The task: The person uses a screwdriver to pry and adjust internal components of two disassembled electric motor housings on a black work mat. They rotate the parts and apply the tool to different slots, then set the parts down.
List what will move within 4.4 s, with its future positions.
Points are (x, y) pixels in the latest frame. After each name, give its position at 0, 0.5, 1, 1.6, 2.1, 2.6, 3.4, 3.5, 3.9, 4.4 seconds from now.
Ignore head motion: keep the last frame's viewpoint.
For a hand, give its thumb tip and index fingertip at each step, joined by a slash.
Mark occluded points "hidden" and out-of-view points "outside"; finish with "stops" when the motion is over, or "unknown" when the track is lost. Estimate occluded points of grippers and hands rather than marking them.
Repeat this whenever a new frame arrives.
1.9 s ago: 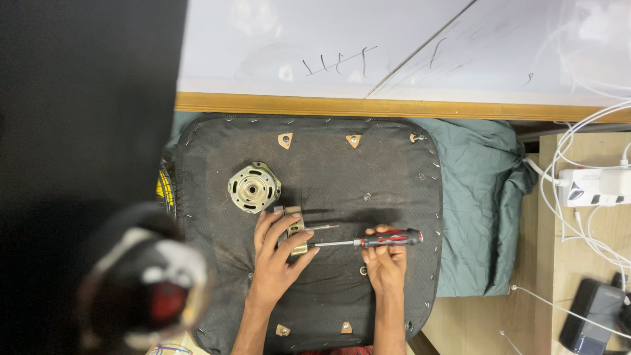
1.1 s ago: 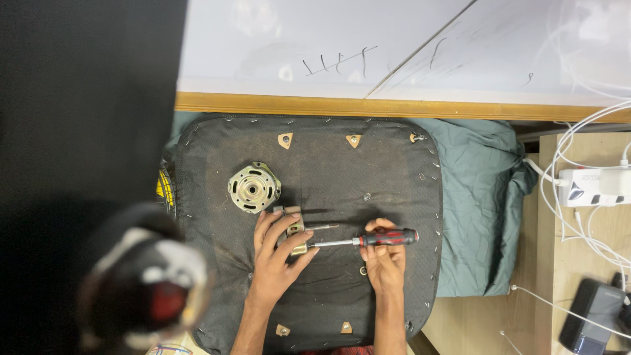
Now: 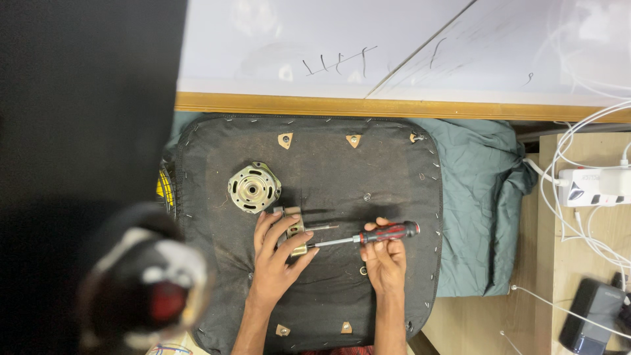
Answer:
right hand: (380, 245)/(380, 226) (383, 250)/(381, 230) (379, 243)/(380, 224) (383, 247)/(380, 225) (382, 244)/(381, 229) (386, 247)/(381, 227) (386, 248)/(380, 233) (387, 248)/(381, 234) (391, 242)/(382, 230) (395, 239)/(390, 227)

